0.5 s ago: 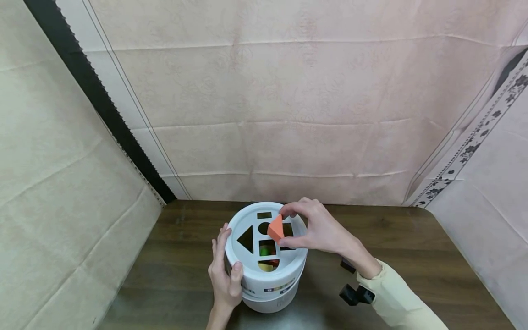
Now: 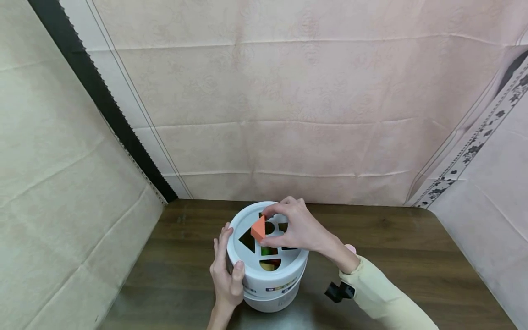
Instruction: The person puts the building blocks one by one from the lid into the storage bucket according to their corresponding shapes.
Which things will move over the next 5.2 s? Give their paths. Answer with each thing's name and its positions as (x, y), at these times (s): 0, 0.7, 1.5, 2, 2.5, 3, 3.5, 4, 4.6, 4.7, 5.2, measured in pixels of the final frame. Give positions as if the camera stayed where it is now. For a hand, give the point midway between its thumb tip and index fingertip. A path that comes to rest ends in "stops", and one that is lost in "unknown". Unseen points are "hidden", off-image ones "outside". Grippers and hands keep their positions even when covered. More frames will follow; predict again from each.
yellow rectangular block: (335, 247) (335, 247) (335, 247) (335, 247) (335, 247) (335, 247) (335, 247) (336, 247) (332, 235) (332, 232) (321, 216)
right hand: (260, 231) (251, 235) (337, 214) (359, 243) (354, 246) (337, 243) (335, 245) (336, 245) (333, 235) (332, 231) (323, 216)

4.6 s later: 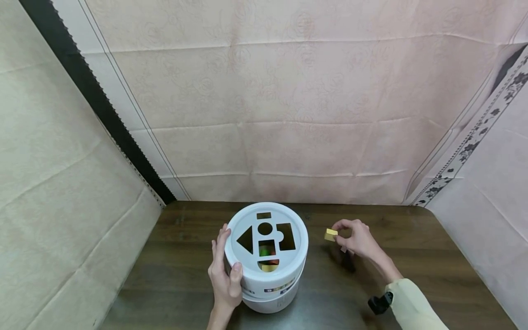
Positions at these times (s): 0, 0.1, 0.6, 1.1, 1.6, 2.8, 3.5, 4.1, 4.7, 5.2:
yellow rectangular block: (331, 235) (330, 232) (319, 216) (305, 204) (287, 206) (265, 213) hidden hidden hidden hidden
right hand: (331, 234) (330, 231) (322, 216) (307, 205) (288, 207) (266, 213) (304, 206) (347, 233) (354, 258) (352, 263)

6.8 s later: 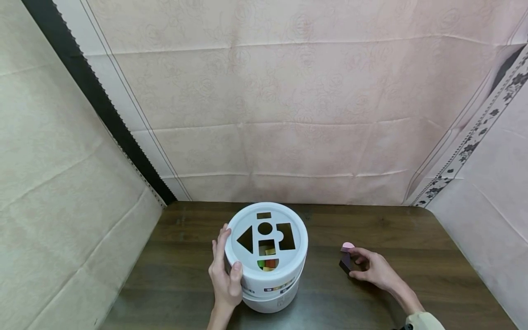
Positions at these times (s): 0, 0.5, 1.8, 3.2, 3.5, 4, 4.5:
dark purple triangular block: (346, 263) (346, 259) (329, 231) (249, 232) (246, 235) hidden hidden
right hand: (347, 262) (346, 258) (331, 231) (253, 234) (249, 236) (261, 227) (329, 218)

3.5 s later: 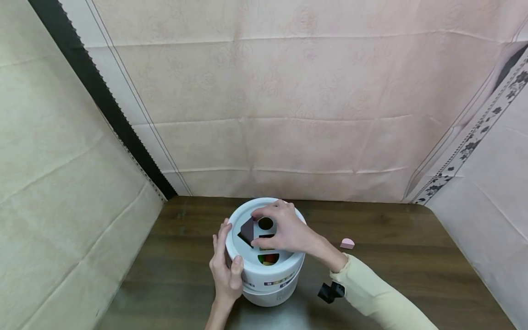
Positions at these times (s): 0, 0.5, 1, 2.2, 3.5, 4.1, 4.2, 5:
pink semicircular block: (347, 244) (347, 244) (347, 244) (348, 243) (347, 241) (339, 229) (337, 227) (308, 226)
right hand: (249, 232) (261, 223) (329, 214) (347, 243) (344, 240) (336, 229) (335, 227) (307, 226)

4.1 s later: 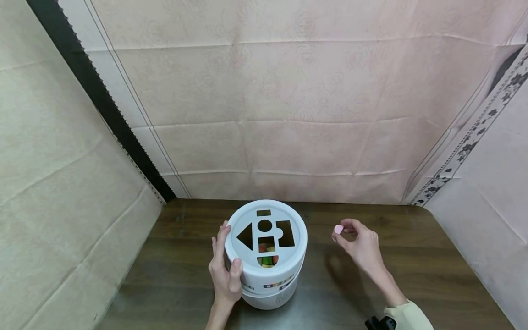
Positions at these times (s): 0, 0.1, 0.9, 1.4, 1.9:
pink semicircular block: (338, 230) (336, 228) (307, 228) (287, 238) (273, 251)
right hand: (336, 231) (334, 228) (306, 228) (284, 237) (267, 252)

